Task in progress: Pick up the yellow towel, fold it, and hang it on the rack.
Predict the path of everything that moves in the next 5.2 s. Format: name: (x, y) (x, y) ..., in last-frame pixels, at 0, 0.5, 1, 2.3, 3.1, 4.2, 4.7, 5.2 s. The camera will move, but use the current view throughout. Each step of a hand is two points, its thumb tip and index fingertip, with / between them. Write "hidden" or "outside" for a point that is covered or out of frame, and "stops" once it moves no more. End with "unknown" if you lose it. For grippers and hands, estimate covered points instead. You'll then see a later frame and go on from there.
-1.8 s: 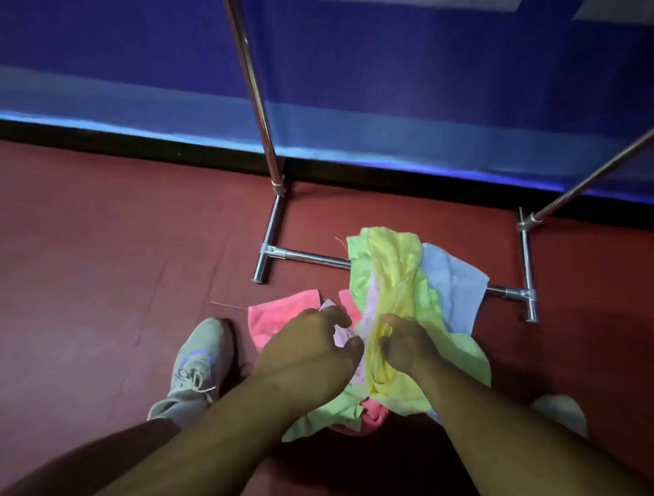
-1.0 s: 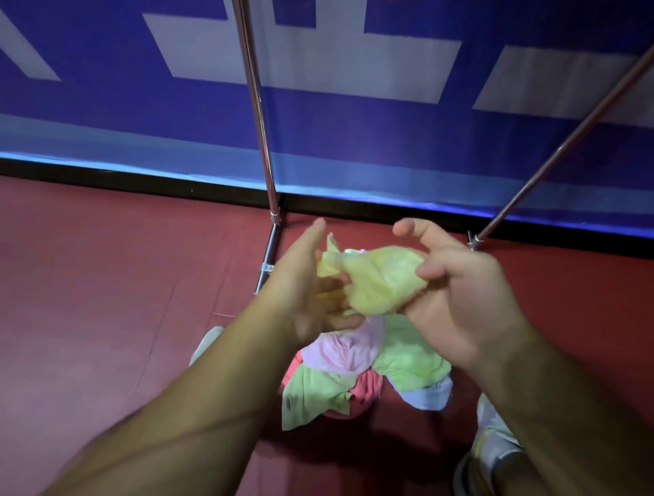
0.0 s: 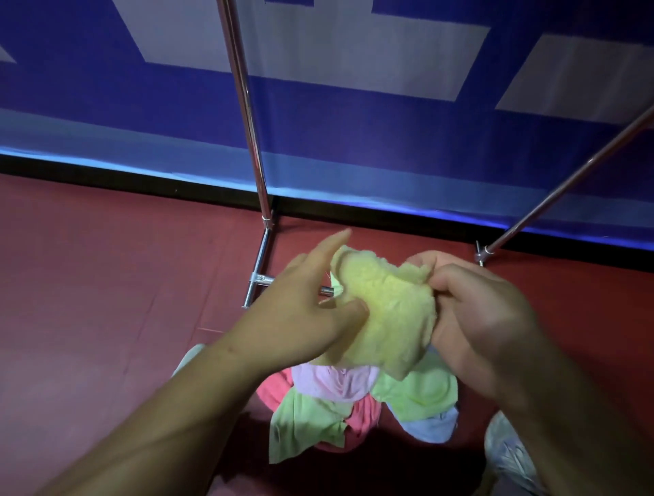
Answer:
yellow towel: (386, 312) (365, 312) (389, 324) (394, 317) (366, 318) (348, 363) stops
left hand: (367, 304)/(364, 227) (349, 320)/(340, 305) (381, 354)/(370, 277) (302, 304)/(308, 306) (292, 275)/(325, 269) (372, 303)/(382, 251) (368, 288)/(362, 276) (381, 285)/(393, 268)
right hand: (418, 288)/(401, 283) (432, 255)/(430, 246) (417, 274)/(424, 262) (507, 237)/(495, 228) (454, 275)/(478, 281) (382, 302)/(376, 305) (379, 278)/(378, 280) (376, 280)/(382, 284)

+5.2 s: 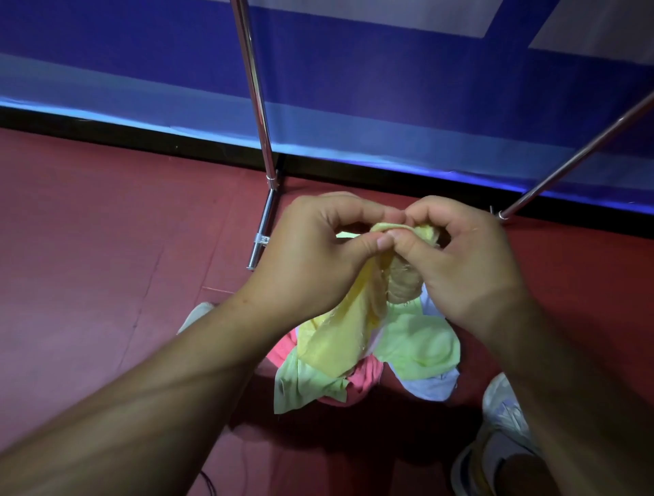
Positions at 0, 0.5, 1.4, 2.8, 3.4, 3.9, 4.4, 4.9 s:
yellow towel: (356, 312) (345, 264) (414, 241) (410, 285) (408, 246) (451, 152) (298, 162) outside
left hand: (392, 236)/(406, 216) (328, 207)/(356, 186) unknown
right hand: (387, 230)/(393, 236) (410, 265)/(425, 276) unknown

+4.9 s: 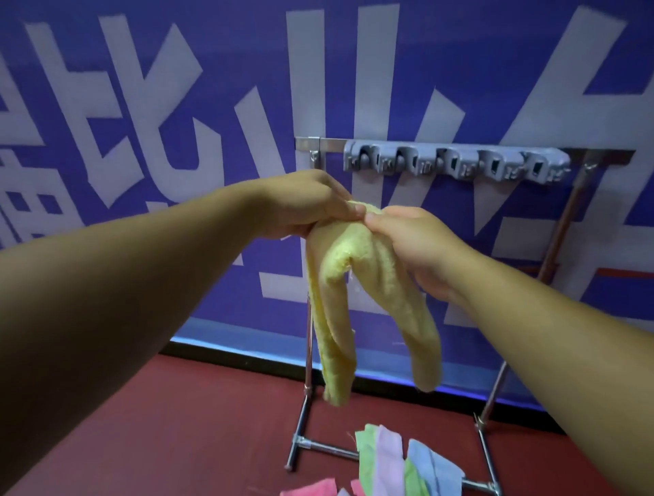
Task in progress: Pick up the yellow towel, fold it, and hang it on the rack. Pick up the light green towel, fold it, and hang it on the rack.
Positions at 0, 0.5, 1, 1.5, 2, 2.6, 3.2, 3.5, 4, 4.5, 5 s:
yellow towel: (360, 261) (355, 176) (349, 194) (353, 294) stops
light green towel: (414, 481) (414, 481) (414, 481) (414, 481) (414, 481) (417, 495) (399, 424) (403, 492) outside outside outside
left hand: (359, 210)/(361, 226) (361, 137)/(358, 138) (361, 134)/(354, 153) (353, 195)/(354, 167) (384, 426)/(385, 406) outside/(368, 495) (392, 493)/(384, 468) (371, 437)/(372, 442) (400, 370)/(405, 383) (382, 370)/(390, 384) (415, 396)/(422, 382)
right hand: (363, 217)/(360, 238) (377, 154)/(369, 147) (376, 171)/(372, 176) (382, 221)/(376, 218) (409, 438)/(402, 430) outside (403, 423)/(395, 419) (426, 375)/(424, 367) (397, 431)/(411, 394) (456, 390)/(455, 406) (423, 416)/(440, 420)

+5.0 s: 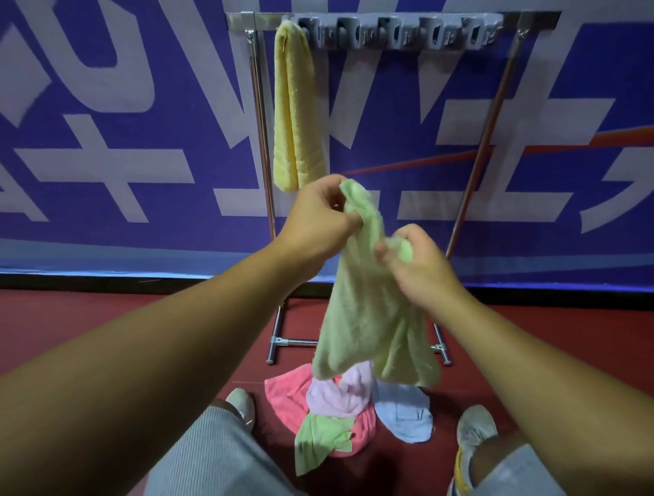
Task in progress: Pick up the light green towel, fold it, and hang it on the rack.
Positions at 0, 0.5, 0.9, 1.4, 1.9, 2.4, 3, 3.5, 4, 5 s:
light green towel: (368, 302) (348, 316) (339, 316) (335, 350) (339, 355) (350, 358) (341, 353) (352, 320) (349, 294) (335, 333)
left hand: (359, 223)/(364, 208) (335, 175)/(342, 182) (299, 164)/(306, 171) (302, 242)/(310, 246) (352, 257)/(358, 255) (356, 260)/(362, 262) (315, 275)/(340, 262) (295, 224)/(315, 217) (304, 200)/(319, 198) (352, 226)/(355, 217)
right hand: (368, 240)/(384, 249) (395, 313)/(393, 308) (405, 329)/(410, 326) (381, 282)/(381, 275) (366, 267)/(364, 271) (364, 285)/(388, 308) (403, 311)/(408, 315) (402, 241)/(400, 240) (405, 200)/(416, 204) (345, 210)/(349, 200)

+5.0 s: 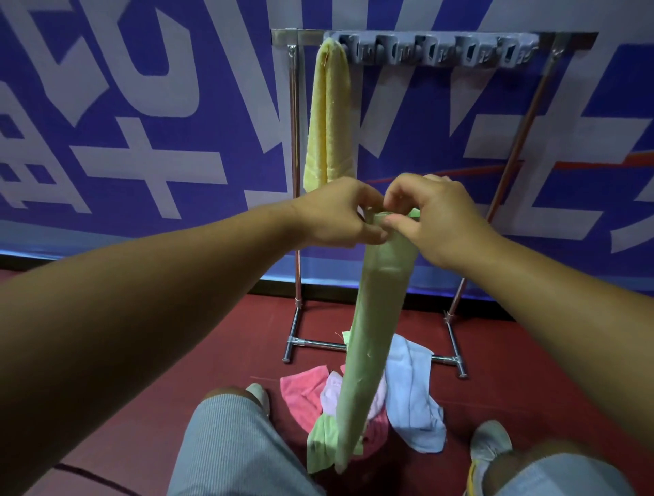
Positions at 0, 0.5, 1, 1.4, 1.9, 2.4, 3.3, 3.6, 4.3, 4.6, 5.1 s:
light green towel: (373, 327) (374, 314) (388, 283) (393, 287) (405, 259) (355, 250) (383, 83) (360, 101) (371, 125) (359, 144) (359, 144)
left hand: (387, 232)/(389, 224) (373, 216)/(384, 209) (385, 185)/(396, 175) (390, 177)/(391, 136) (372, 314)/(374, 321) (409, 154)/(411, 182) (382, 30)/(379, 43) (371, 11)/(370, 12) (360, 50)/(383, 48) (352, 43)/(384, 26) (352, 269)/(366, 259)
right hand: (381, 217)/(385, 208) (389, 225)/(398, 219) (403, 196)/(420, 166) (399, 198)/(400, 179) (434, 139)/(438, 138) (405, 154)/(384, 164) (400, 24)/(414, 40) (384, 6)/(394, 31) (383, 53)/(387, 60) (392, 57)/(393, 59) (395, 259)/(390, 255)

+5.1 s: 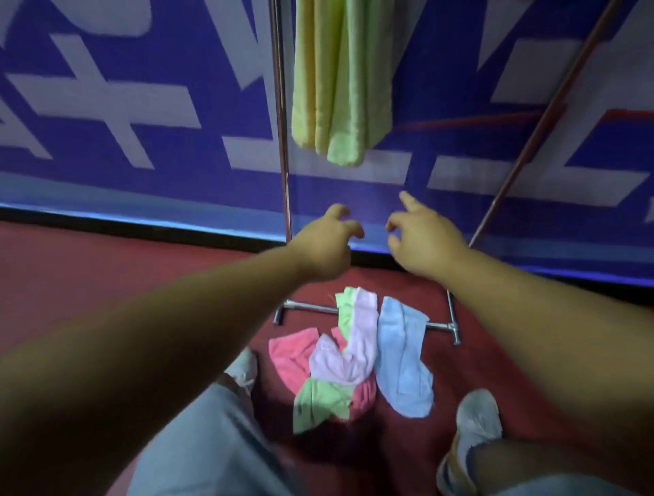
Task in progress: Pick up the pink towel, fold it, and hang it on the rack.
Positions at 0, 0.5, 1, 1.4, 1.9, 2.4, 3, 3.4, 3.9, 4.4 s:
pale pink towel: (353, 350) (353, 350) (354, 349) (348, 327) (352, 362) (354, 326) (367, 349) (380, 379) (339, 336) (375, 346)
left hand: (340, 250)/(359, 237) (335, 368)/(341, 358) (320, 379)/(324, 376) (334, 335)/(338, 348) (321, 328)/(322, 321) (331, 295)/(342, 282) (367, 261)/(375, 252) (338, 278)/(366, 237) (339, 260)/(298, 280) (307, 320)/(309, 298)
right hand: (393, 239)/(387, 232) (375, 375)/(368, 365) (342, 378)/(341, 377) (340, 338)/(340, 330) (381, 327)/(378, 326) (371, 307)/(362, 302) (404, 276)/(405, 246) (387, 299)/(374, 242) (410, 257)/(436, 280) (457, 251)/(457, 238)

